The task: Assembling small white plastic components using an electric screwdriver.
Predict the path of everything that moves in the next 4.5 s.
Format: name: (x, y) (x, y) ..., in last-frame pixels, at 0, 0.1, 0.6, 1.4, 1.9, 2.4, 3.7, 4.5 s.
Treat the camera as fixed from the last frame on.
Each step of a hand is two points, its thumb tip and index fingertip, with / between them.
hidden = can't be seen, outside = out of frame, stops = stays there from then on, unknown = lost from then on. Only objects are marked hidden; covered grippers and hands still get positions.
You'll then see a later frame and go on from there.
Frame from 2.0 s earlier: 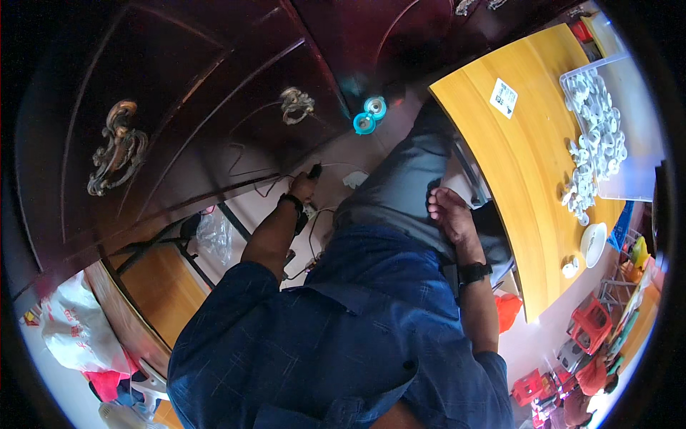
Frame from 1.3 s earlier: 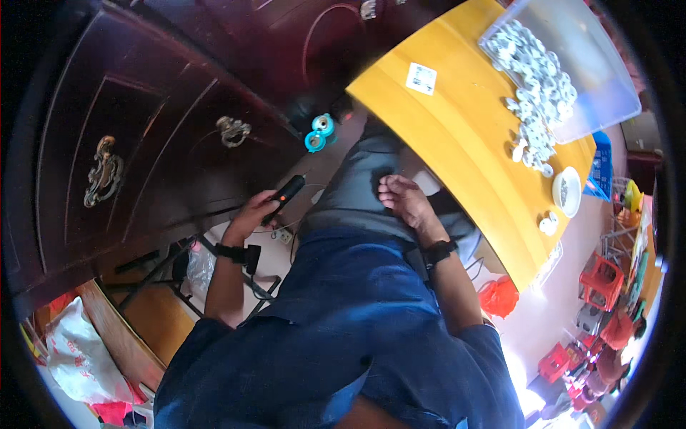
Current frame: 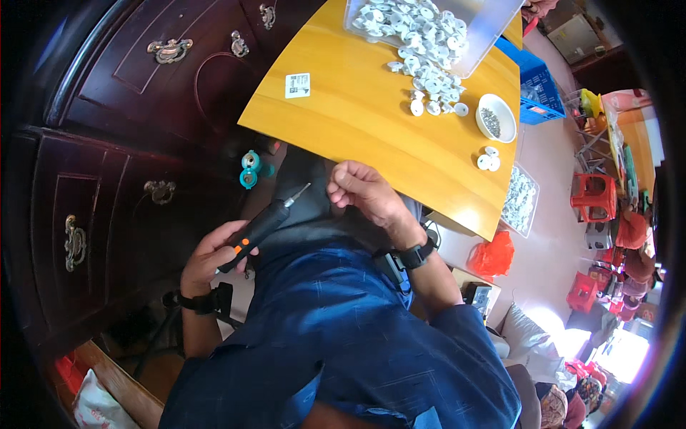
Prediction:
black electric screwdriver: (255, 232) (254, 228) (271, 226) (323, 205) (339, 193) (339, 195) (338, 194) (339, 186)
left hand: (237, 249)/(253, 223) (235, 246)/(252, 218) (247, 243)/(268, 218) (304, 218)/(324, 202) (330, 207)/(339, 188) (333, 208)/(339, 187) (333, 208)/(338, 185) (331, 200)/(340, 178)
right hand: (342, 170)/(337, 177) (371, 157)/(364, 164) (449, 111)/(447, 115) (427, 143)/(428, 141) (409, 145)/(408, 143) (396, 149)/(399, 143) (384, 152)/(384, 139) (414, 114)/(422, 104)

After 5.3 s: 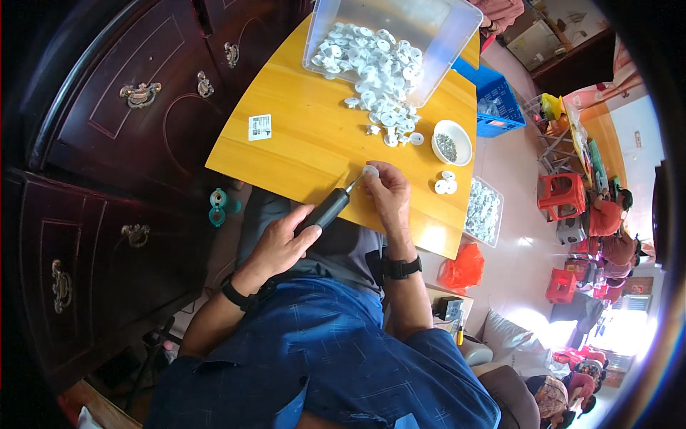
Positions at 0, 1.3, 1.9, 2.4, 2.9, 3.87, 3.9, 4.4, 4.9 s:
black electric screwdriver: (322, 214) (322, 213) (321, 218) (321, 217) (322, 215) (323, 209) (323, 208) (322, 203) (326, 201)
left hand: (319, 229)/(316, 211) (320, 227)/(317, 208) (316, 230)/(320, 217) (315, 226)/(321, 218) (316, 224)/(323, 218) (318, 220)/(322, 208) (319, 220)/(323, 208) (315, 214)/(313, 200) (321, 210)/(320, 207)

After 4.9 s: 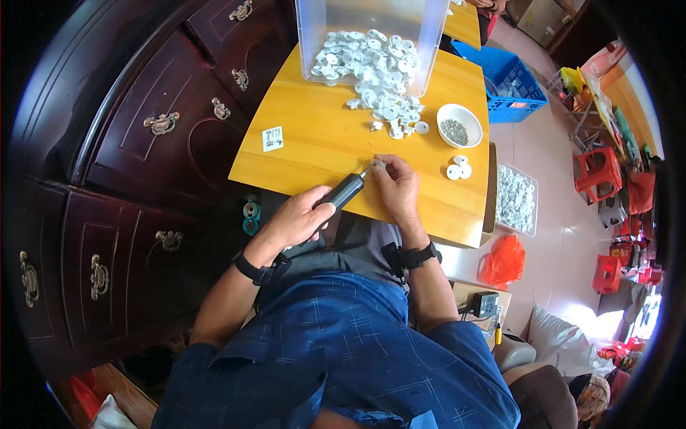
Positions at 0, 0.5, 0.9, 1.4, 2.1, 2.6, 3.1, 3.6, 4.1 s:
black electric screwdriver: (337, 197) (334, 194) (326, 190) (293, 189) (321, 190) (326, 168) (322, 166) (324, 171) (322, 173)
round white plastic component: (379, 164) (380, 156) (375, 157) (380, 158) (396, 167) (463, 169) (462, 188) stops
left hand: (331, 206)/(333, 204) (332, 199)/(336, 197) (324, 197)/(323, 195) (290, 187)/(296, 187) (318, 193)/(326, 186) (322, 169)/(330, 170) (315, 166)/(325, 163) (317, 174)/(327, 169) (314, 176)/(326, 170)
right hand: (375, 168)/(377, 159) (376, 158)/(375, 150) (372, 158)/(371, 149) (377, 155)/(374, 154) (407, 162)/(396, 156) (458, 169)/(462, 160) (374, 146)/(379, 142) (382, 145)/(385, 147) (374, 144)/(374, 143)

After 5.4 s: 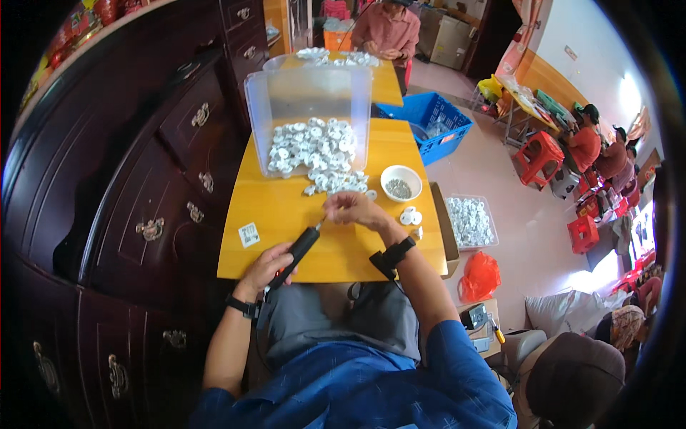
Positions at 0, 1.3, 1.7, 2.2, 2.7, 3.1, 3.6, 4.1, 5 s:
black electric screwdriver: (297, 252) (299, 251) (300, 252) (302, 252) (304, 251) (304, 252) (303, 252) (302, 252) (310, 228)
round white plastic component: hidden (343, 208) (349, 209) (343, 214) (342, 214) (342, 214) (341, 215) (339, 215) (372, 212)
left hand: (292, 257)/(300, 248) (295, 254)/(303, 247) (296, 255)/(303, 247) (300, 255)/(306, 247) (301, 254)/(308, 247) (302, 254)/(308, 248) (301, 253)/(307, 248) (299, 252)/(305, 248) (296, 251)/(287, 224)
right hand: (329, 215)/(327, 209) (340, 211)/(344, 206) (344, 208)/(347, 203) (338, 214)/(338, 208) (337, 214)/(337, 209) (338, 215)/(338, 209) (336, 217)/(336, 210) (336, 217)/(336, 212) (375, 227)/(377, 214)

